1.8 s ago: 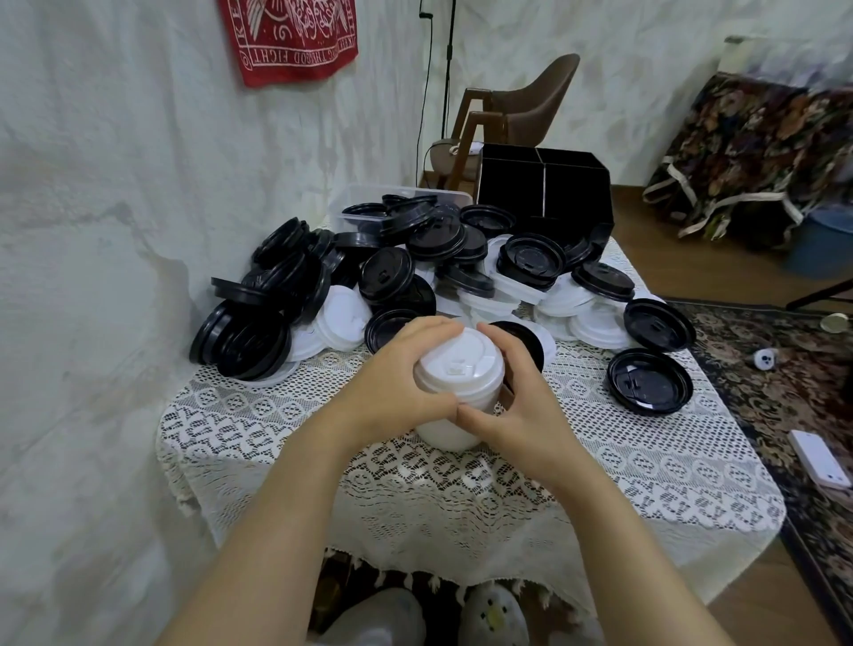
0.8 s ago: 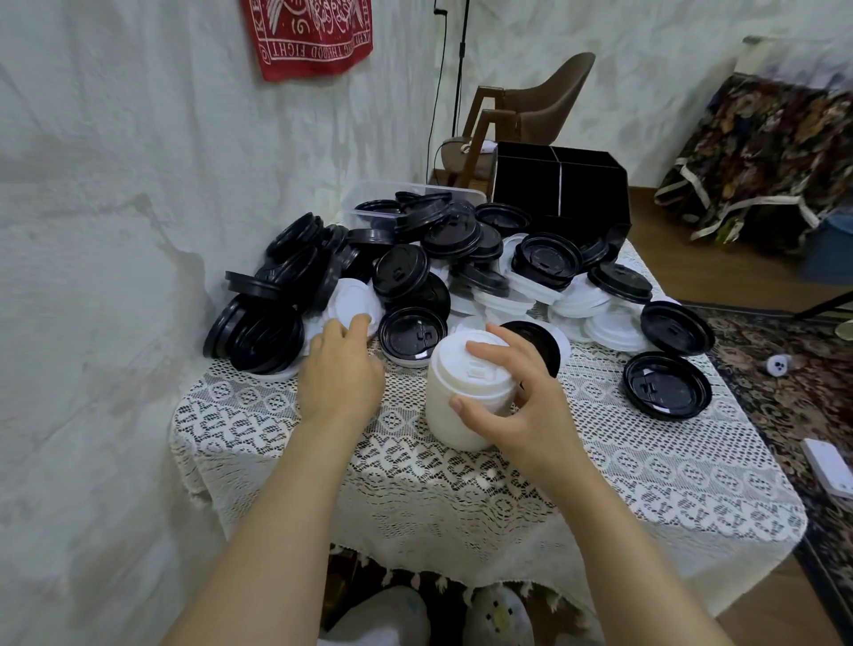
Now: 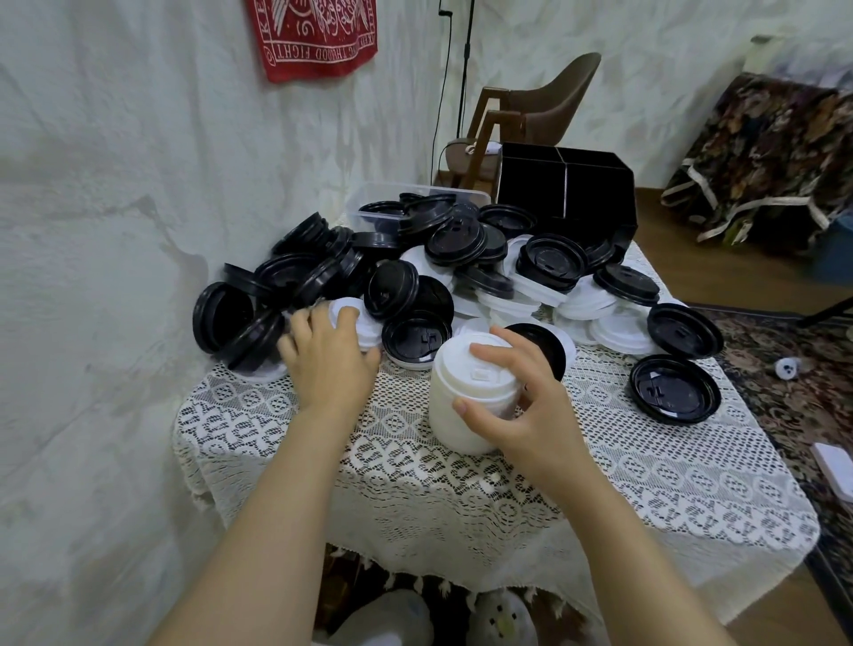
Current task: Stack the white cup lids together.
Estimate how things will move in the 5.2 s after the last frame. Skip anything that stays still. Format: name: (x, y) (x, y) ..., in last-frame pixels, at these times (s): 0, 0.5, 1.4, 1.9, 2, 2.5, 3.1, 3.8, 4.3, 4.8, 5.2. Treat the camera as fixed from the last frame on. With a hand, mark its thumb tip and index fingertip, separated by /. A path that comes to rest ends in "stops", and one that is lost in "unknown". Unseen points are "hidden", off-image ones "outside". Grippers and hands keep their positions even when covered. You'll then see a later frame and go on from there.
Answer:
white cup lid: (350, 326) (358, 376) (473, 338) (483, 360) stops
white cup lid: (556, 345) (556, 345) (556, 345) (556, 345) (556, 345) (556, 345) (551, 350) (582, 355) (596, 402) (591, 410) (589, 413)
left hand: (375, 342)/(351, 309) (366, 403)/(350, 362) (500, 364)/(461, 297) (515, 390)/(482, 320) (511, 390)/(482, 324) stops
right hand: (451, 406)/(462, 354) (453, 406)/(464, 354) (448, 407)/(487, 321) (448, 418)/(494, 319) (450, 417)/(490, 317) (478, 424)/(480, 326) (528, 383)/(550, 324) (601, 350)/(594, 325) (558, 390)/(599, 349) (550, 415)/(593, 357) (555, 428)/(605, 361)

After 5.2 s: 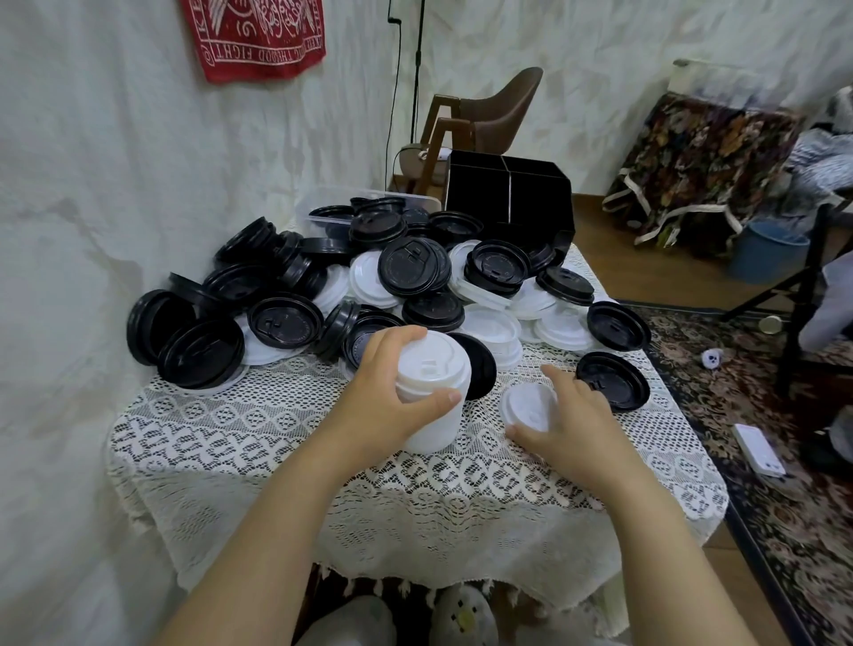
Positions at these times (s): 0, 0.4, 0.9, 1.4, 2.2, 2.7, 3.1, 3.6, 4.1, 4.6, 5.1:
white cup lid: (533, 408) (538, 346) (426, 356) (426, 361) (434, 361) (434, 361) (434, 361) (434, 361) hidden hidden hidden
white cup lid: (489, 328) (489, 328) (489, 328) (489, 328) (489, 328) (498, 337) (533, 390) (525, 396) (446, 342) (428, 357) (433, 357)
left hand: (454, 387)/(429, 329) (462, 399)/(431, 327) (455, 407)/(415, 322) (453, 413)/(414, 318) (469, 388)/(429, 320) (466, 397)/(430, 322) (464, 392)/(429, 321) (463, 397)/(428, 322) (471, 407)/(419, 316) (458, 413)/(406, 311) (467, 394)/(424, 316)
right hand: (502, 423)/(547, 357) (509, 365)/(534, 304) (405, 384)/(417, 319) (400, 392)/(414, 332) (505, 320)/(484, 297) (510, 353)/(507, 350) (556, 380)/(556, 359) (493, 416)/(519, 392) (428, 381)/(432, 308) (406, 394)/(412, 326) (457, 338)/(442, 298)

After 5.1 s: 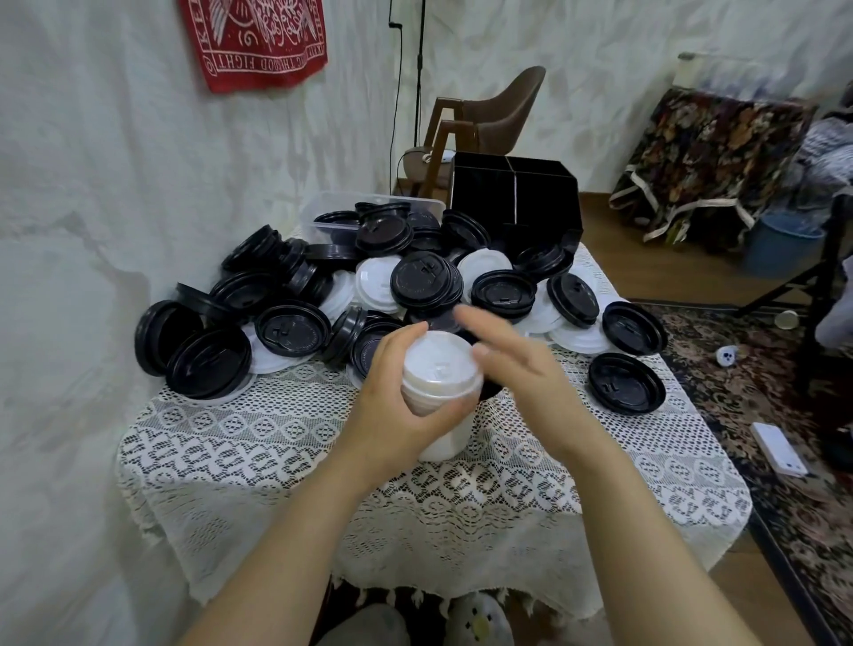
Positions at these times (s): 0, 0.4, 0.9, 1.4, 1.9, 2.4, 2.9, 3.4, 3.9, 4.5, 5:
white cup lid: (513, 342) (516, 342) (542, 379) (551, 409) (543, 420) (556, 392) (441, 356) (432, 361) stops
white cup lid: hidden hidden hidden hidden hidden hidden hidden hidden (372, 382) (340, 402) (348, 413)
left hand: (477, 400)/(432, 321) (468, 400)/(432, 325) (471, 399)/(434, 325) (473, 402)/(434, 326) (473, 400)/(434, 325) (473, 403)/(434, 327) (474, 409)/(410, 314) (456, 422)/(422, 326) (369, 392)/(375, 376) (304, 374)/(330, 365) (348, 443)/(356, 367)
right hand: (465, 343)/(449, 303) (512, 363)/(505, 339) (572, 356)/(558, 345) (574, 435)/(539, 366) (536, 457)/(533, 372) (534, 426)/(543, 352) (427, 388)/(425, 316) (423, 397)/(410, 338) (417, 392)/(410, 337) stops

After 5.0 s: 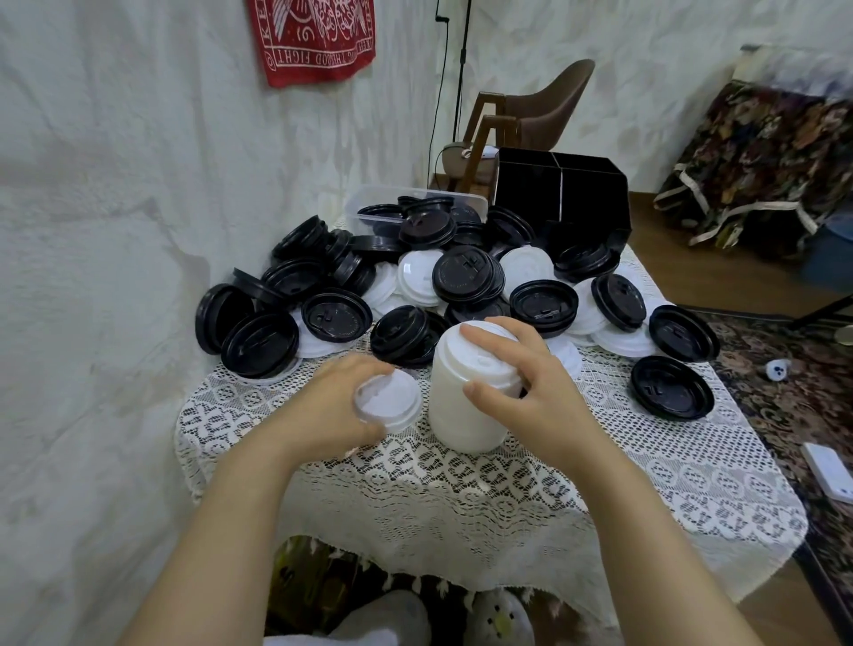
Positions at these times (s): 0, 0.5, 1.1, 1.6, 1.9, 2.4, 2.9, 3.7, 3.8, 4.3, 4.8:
white cup lid: (388, 401) (388, 403) (444, 327) (485, 351) (486, 353) (485, 352) (485, 352) hidden hidden hidden hidden
white cup lid: (565, 356) (565, 356) (565, 356) (565, 356) (565, 356) (559, 355) (570, 370) (481, 344) stops
white cup lid: (317, 342) (317, 342) (317, 342) (317, 342) (317, 342) (317, 342) (317, 342) (317, 342) (317, 342) (317, 342) (327, 323)
left hand: (387, 429)/(397, 357) (395, 446)/(386, 354) (478, 358)/(437, 288) (514, 377)/(488, 308) (516, 378)/(494, 313) (508, 383)/(485, 315) (509, 385)/(484, 317) (510, 403)/(455, 302) (509, 403)/(456, 305) (382, 357)/(391, 345) (322, 356)/(331, 315)
right hand: (460, 383)/(455, 330) (461, 387)/(459, 332) (458, 398)/(491, 309) (463, 403)/(492, 297) (491, 401)/(481, 324) (539, 381)/(544, 350) (540, 382)/(566, 360) (458, 373)/(455, 316) (458, 378)/(454, 325) stops

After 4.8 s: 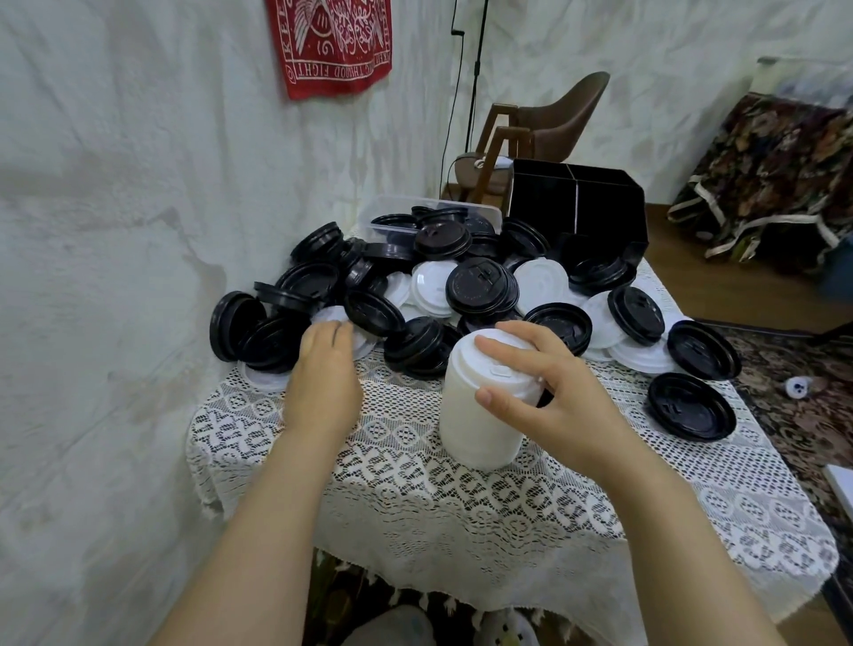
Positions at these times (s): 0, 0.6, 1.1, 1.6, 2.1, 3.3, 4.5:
white cup lid: (340, 333) (351, 345) (360, 346) (368, 353) (377, 325) (500, 360) (496, 358)
left hand: (334, 365)/(344, 324) (363, 361)/(357, 328) (388, 362)/(369, 346) (388, 363)/(363, 320) (402, 341)/(377, 278) (517, 387)/(506, 326) (520, 396)/(500, 325)
right hand: (476, 393)/(470, 338) (475, 392)/(470, 339) (474, 391)/(470, 340) (474, 393)/(470, 344) (472, 397)/(491, 323) (472, 413)/(496, 319) (618, 345)/(635, 301)

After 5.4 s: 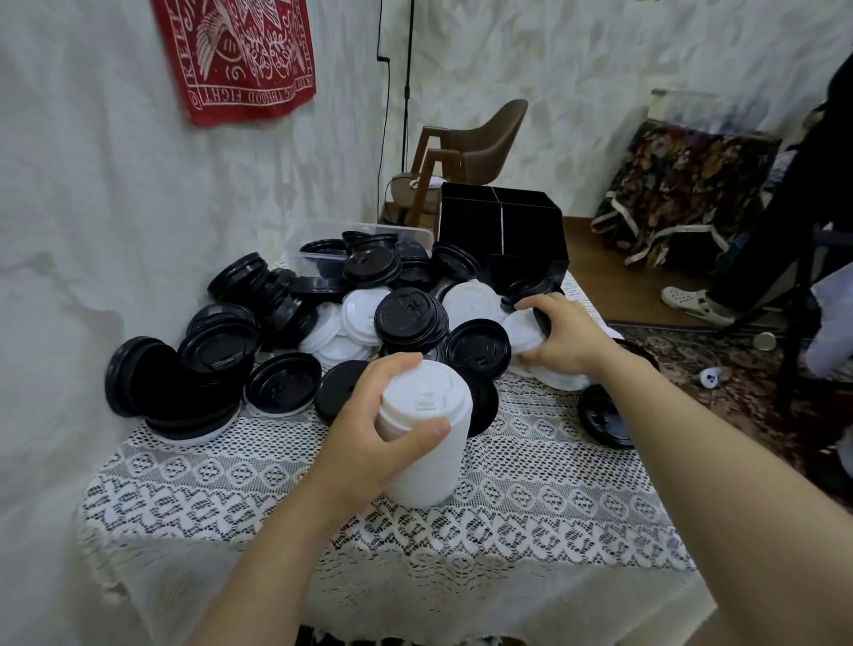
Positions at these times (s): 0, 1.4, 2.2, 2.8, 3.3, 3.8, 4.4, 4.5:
white cup lid: (525, 330) (517, 320) (518, 306) (541, 473) (536, 483) (532, 482) (438, 385) (429, 390)
black cup lid: (545, 324) hidden (536, 343) stops
left hand: (448, 431)/(428, 359) (447, 426)/(429, 360) (448, 428)/(430, 362) (449, 428)/(431, 361) (450, 427)/(434, 362) (450, 429)/(430, 360) (462, 447)/(415, 348) (459, 447)/(412, 345)
right hand: (511, 359)/(513, 306) (506, 311)/(509, 274) (543, 294)/(520, 264) (559, 430)/(553, 401) (529, 485)/(516, 432) (527, 527)/(515, 439) (432, 431)/(415, 362) (421, 432)/(405, 368)

